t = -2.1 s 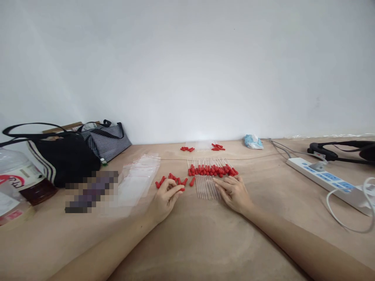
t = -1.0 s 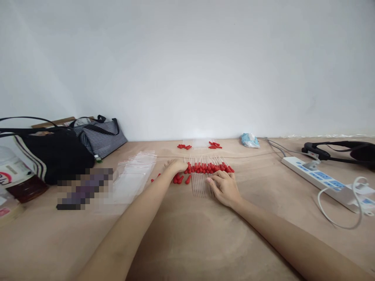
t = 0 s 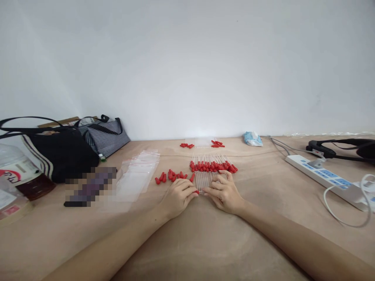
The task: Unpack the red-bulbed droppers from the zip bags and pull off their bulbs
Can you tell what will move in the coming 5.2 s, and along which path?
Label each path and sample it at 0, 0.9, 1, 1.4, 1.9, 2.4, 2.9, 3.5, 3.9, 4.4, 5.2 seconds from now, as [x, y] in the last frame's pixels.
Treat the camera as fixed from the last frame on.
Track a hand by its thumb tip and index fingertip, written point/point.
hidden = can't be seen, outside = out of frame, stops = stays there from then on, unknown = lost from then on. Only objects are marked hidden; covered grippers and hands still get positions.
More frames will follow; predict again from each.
red rubber bulb: [196, 192] [163, 167] [161, 170] hidden hidden hidden hidden hidden hidden hidden hidden
clear glass dropper tube: [205, 192] [212, 174] [214, 181] hidden hidden hidden hidden hidden hidden hidden hidden
red rubber bulb: hidden hidden hidden hidden [193, 166] [195, 190] [197, 191] [197, 192] [187, 182] [175, 171] hidden
clear glass dropper tube: hidden hidden hidden hidden hidden [206, 188] [207, 191] [207, 192] [213, 180] [212, 183] hidden
left hand: [197, 193]/[198, 193] [165, 171]/[167, 165] [165, 171]/[163, 166] [176, 167]/[174, 167] [189, 165]/[186, 169] [192, 191]/[191, 189] [197, 192]/[196, 194] [195, 191]/[193, 197] [184, 182]/[188, 181] [183, 171]/[180, 171] [185, 164]/[184, 167]
right hand: [206, 193]/[201, 192] [217, 179]/[213, 177] [215, 179]/[213, 180] [205, 189]/[208, 182] [214, 178]/[212, 175] [207, 191]/[202, 187] [208, 192]/[204, 191] [209, 194]/[206, 194] [215, 185]/[207, 182] [211, 185]/[207, 183] [215, 178]/[215, 167]

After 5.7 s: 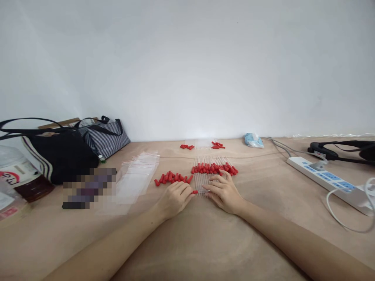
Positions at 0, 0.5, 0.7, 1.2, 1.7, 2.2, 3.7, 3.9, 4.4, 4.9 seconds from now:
red rubber bulb: [195, 192] [195, 194] [195, 195] [183, 185] [176, 173] hidden hidden hidden hidden hidden
clear glass dropper tube: [204, 191] [205, 193] [204, 195] [213, 184] [212, 184] hidden hidden hidden hidden hidden
red rubber bulb: hidden hidden hidden hidden hidden [197, 167] [195, 198] stops
left hand: [194, 194]/[192, 194] [193, 194]/[194, 196] [192, 195]/[193, 198] [180, 186]/[185, 184] [183, 174]/[179, 170] [202, 164]/[195, 170] [193, 198]/[196, 201] stops
right hand: [206, 193]/[201, 190] [209, 195]/[201, 192] [209, 196]/[201, 194] [216, 185]/[213, 184] [211, 184]/[207, 179] [213, 181]/[213, 181] [208, 198]/[204, 197] [208, 198]/[205, 198] stops

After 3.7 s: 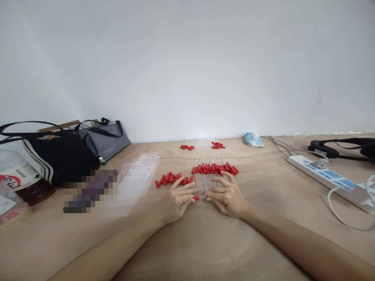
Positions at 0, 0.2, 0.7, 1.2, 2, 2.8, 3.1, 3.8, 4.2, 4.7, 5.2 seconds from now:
red rubber bulb: [196, 198] [196, 199] [196, 199] [196, 199] [173, 177] hidden hidden hidden hidden hidden hidden
clear glass dropper tube: [205, 197] [205, 198] [205, 198] [205, 198] [218, 179] [223, 185] hidden hidden hidden hidden hidden
red rubber bulb: hidden hidden hidden hidden hidden hidden [194, 169] [191, 192] [194, 197] [184, 192] [160, 172]
clear glass dropper tube: hidden hidden hidden hidden hidden hidden hidden [203, 190] [206, 196] [215, 190] [220, 183]
left hand: [194, 199]/[197, 201] [193, 199]/[198, 201] [192, 199]/[196, 203] [191, 198]/[197, 202] [172, 180]/[177, 172] [195, 168]/[191, 176] [195, 167]/[193, 173] [191, 192]/[188, 197] [196, 199]/[197, 192] [187, 194]/[187, 198] [163, 174]/[163, 168]
right hand: [209, 198]/[205, 197] [209, 198]/[206, 198] [210, 199]/[207, 198] [209, 199]/[208, 200] [221, 182]/[214, 180] [222, 181]/[224, 181] [223, 185]/[225, 186] [214, 189]/[212, 177] [207, 196]/[203, 193] [216, 193]/[214, 194] [220, 181]/[218, 183]

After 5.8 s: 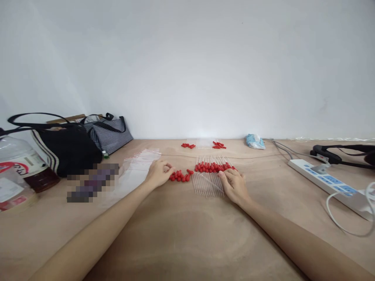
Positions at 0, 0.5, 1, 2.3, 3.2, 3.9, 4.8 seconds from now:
red rubber bulb: hidden [201, 168] [191, 160] [190, 194] [156, 171] hidden hidden
clear glass dropper tube: hidden hidden hidden [207, 194] [218, 184] hidden hidden
red rubber bulb: hidden hidden hidden hidden hidden [198, 167] [195, 197]
left hand: [174, 168]/[172, 169] [201, 167]/[196, 169] [189, 164]/[186, 168] [187, 195]/[192, 198] [164, 168]/[163, 167] [200, 160]/[196, 165] [196, 199]/[197, 200]
right hand: [220, 175]/[218, 181] [214, 184]/[212, 178] [217, 177]/[215, 175] [211, 194]/[209, 195] [218, 179]/[213, 178] [222, 179]/[219, 180] [205, 198]/[201, 197]

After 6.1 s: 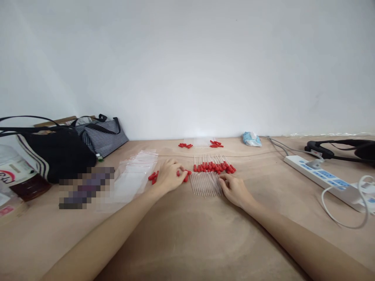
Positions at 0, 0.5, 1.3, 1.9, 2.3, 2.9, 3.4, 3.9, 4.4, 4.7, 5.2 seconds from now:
red rubber bulb: hidden [203, 165] [189, 197] [184, 198] [152, 167] hidden hidden hidden hidden hidden hidden
clear glass dropper tube: hidden hidden [201, 196] [205, 196] [223, 177] [222, 184] hidden hidden hidden hidden hidden
red rubber bulb: hidden hidden hidden hidden hidden hidden [211, 165] [206, 160] [191, 197] [193, 199] [194, 202]
left hand: [186, 171]/[183, 173] [204, 162]/[200, 166] [192, 201]/[194, 193] [184, 198]/[188, 203] [153, 170]/[153, 166] [170, 173]/[169, 175] [216, 168]/[215, 168] [206, 164]/[208, 163] [188, 202]/[192, 196] [193, 201]/[196, 199] [190, 203]/[193, 206]
right hand: [221, 180]/[218, 182] [221, 175]/[219, 181] [201, 197]/[197, 195] [208, 197]/[204, 198] [227, 177]/[223, 176] [221, 177]/[221, 181] [229, 169]/[227, 177] [226, 172]/[224, 173] [203, 197]/[199, 195] [204, 200]/[199, 199] [206, 203]/[202, 203]

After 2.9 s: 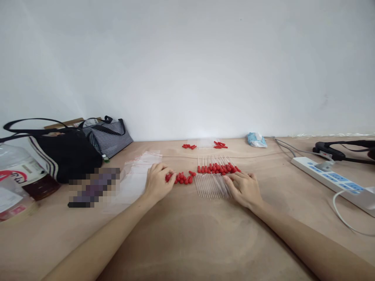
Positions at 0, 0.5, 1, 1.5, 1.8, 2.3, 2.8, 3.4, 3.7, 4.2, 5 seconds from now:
red rubber bulb: hidden [216, 166] [211, 162] [197, 199] [198, 200] [200, 204] [155, 169] [146, 176] [147, 177] [150, 179] [150, 179]
clear glass dropper tube: hidden hidden hidden [208, 198] [208, 199] [209, 203] [227, 177] [231, 187] [231, 189] [231, 189] hidden
red-bulbed glass dropper: hidden hidden hidden hidden hidden hidden [238, 170] [238, 170] [238, 170] [237, 168] [209, 192]
left hand: [175, 173]/[174, 176] [221, 169]/[220, 169] [211, 165]/[213, 164] [193, 204]/[198, 198] [199, 203]/[201, 201] [196, 205]/[198, 208] [156, 171]/[158, 167] [153, 171]/[151, 181] [151, 170]/[152, 173] [179, 184]/[180, 184] [201, 194]/[200, 193]
right hand: [226, 178]/[226, 182] [234, 171]/[232, 179] [232, 174]/[229, 174] [209, 199]/[205, 197] [209, 202]/[204, 200] [212, 205]/[207, 204] [233, 181]/[227, 177] [232, 180]/[230, 183] [234, 169]/[236, 167] [230, 165]/[232, 167] [211, 196]/[208, 189]

